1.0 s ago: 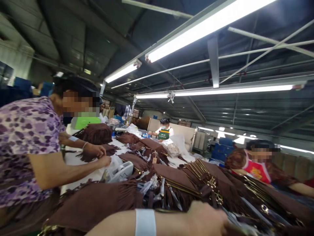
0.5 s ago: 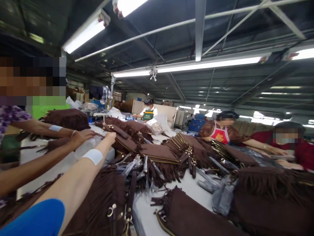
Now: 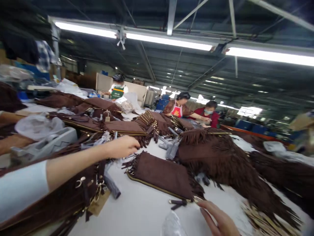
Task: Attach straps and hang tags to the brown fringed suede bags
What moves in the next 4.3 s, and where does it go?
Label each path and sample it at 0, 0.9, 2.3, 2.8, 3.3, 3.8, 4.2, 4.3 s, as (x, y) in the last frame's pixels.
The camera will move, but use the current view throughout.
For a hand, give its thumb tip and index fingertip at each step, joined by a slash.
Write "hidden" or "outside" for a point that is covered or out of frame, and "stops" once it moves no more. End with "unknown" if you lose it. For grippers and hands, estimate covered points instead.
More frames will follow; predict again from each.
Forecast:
brown fringed suede bag: (161, 176) (167, 171) (178, 176) (173, 175) (177, 185) stops
clear plastic bag of ties: (173, 226) (173, 226) (173, 226) (173, 226) (173, 226) outside outside outside
left hand: (142, 161)/(143, 160) (179, 199)/(177, 192) (162, 190)/(161, 193) (167, 182)/(168, 181) (171, 212)/(172, 214) outside outside outside
right hand: (204, 211)/(198, 208) (194, 195)/(187, 195) (189, 197)/(185, 200) (191, 191)/(189, 191) outside outside outside outside

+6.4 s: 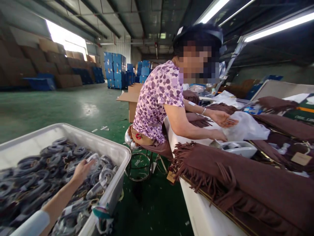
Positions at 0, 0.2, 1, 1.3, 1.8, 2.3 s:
coiled strap in plastic wrap: (93, 162) (131, 157) hidden hidden hidden hidden
left hand: (96, 161)/(95, 164) (127, 153)/(131, 153) unknown

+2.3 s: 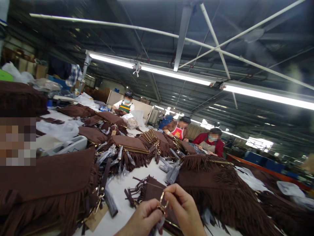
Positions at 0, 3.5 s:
brown fringed suede bag: (158, 195) (181, 212)
coiled strap in plastic wrap: (160, 220) outside
left hand: (167, 209)/(165, 219) (158, 225)/(163, 203)
right hand: (167, 189)/(167, 197) (289, 219)/(283, 215)

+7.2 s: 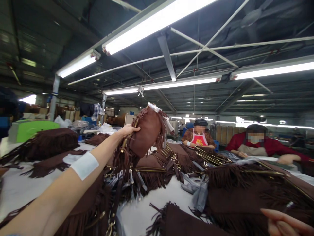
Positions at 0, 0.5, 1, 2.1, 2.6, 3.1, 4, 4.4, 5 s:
brown fringed suede bag: (184, 224) (184, 224) outside outside outside (196, 235) outside outside (190, 233)

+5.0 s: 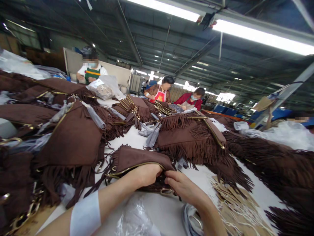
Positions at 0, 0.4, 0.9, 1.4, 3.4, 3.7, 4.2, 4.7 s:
brown fringed suede bag: (140, 164) (131, 163) (132, 162) (133, 161) (140, 182) (137, 176) (129, 181) (128, 180)
coiled strap in plastic wrap: (195, 222) (184, 201) (181, 194) (180, 197) hidden hidden hidden hidden
left hand: (158, 172)/(161, 176) (162, 166)/(163, 169) (166, 166)/(166, 162) (166, 163)/(165, 165) (138, 169)/(140, 169) (131, 171)/(133, 172) (90, 210)/(102, 207) (97, 202)/(99, 202)
right hand: (167, 180)/(165, 185) (168, 168)/(169, 168) (172, 162)/(170, 163) (170, 163)/(167, 164) (147, 189)/(140, 185) (144, 177)/(136, 175) (128, 204)/(120, 210) (94, 198)/(90, 195)

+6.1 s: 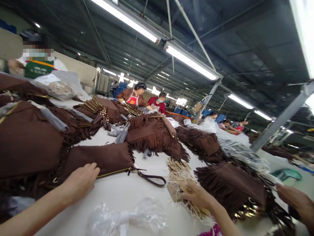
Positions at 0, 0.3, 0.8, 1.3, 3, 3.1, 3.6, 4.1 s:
brown fringed suede bag: (98, 161) (93, 163) (91, 164) (88, 164) hidden (98, 162) stops
kraft paper hang tag: hidden hidden (184, 185) (176, 152) (150, 185) (148, 187) stops
left hand: (88, 183)/(97, 174) (101, 174)/(113, 167) (122, 170)/(131, 172) (164, 176)/(168, 158) unknown
right hand: (184, 193)/(187, 193) (185, 193)/(184, 194) (188, 180)/(185, 183) (178, 151)/(178, 155) (144, 166)/(145, 172) (141, 169)/(140, 175) (139, 169)/(139, 175) (139, 167)/(137, 173)

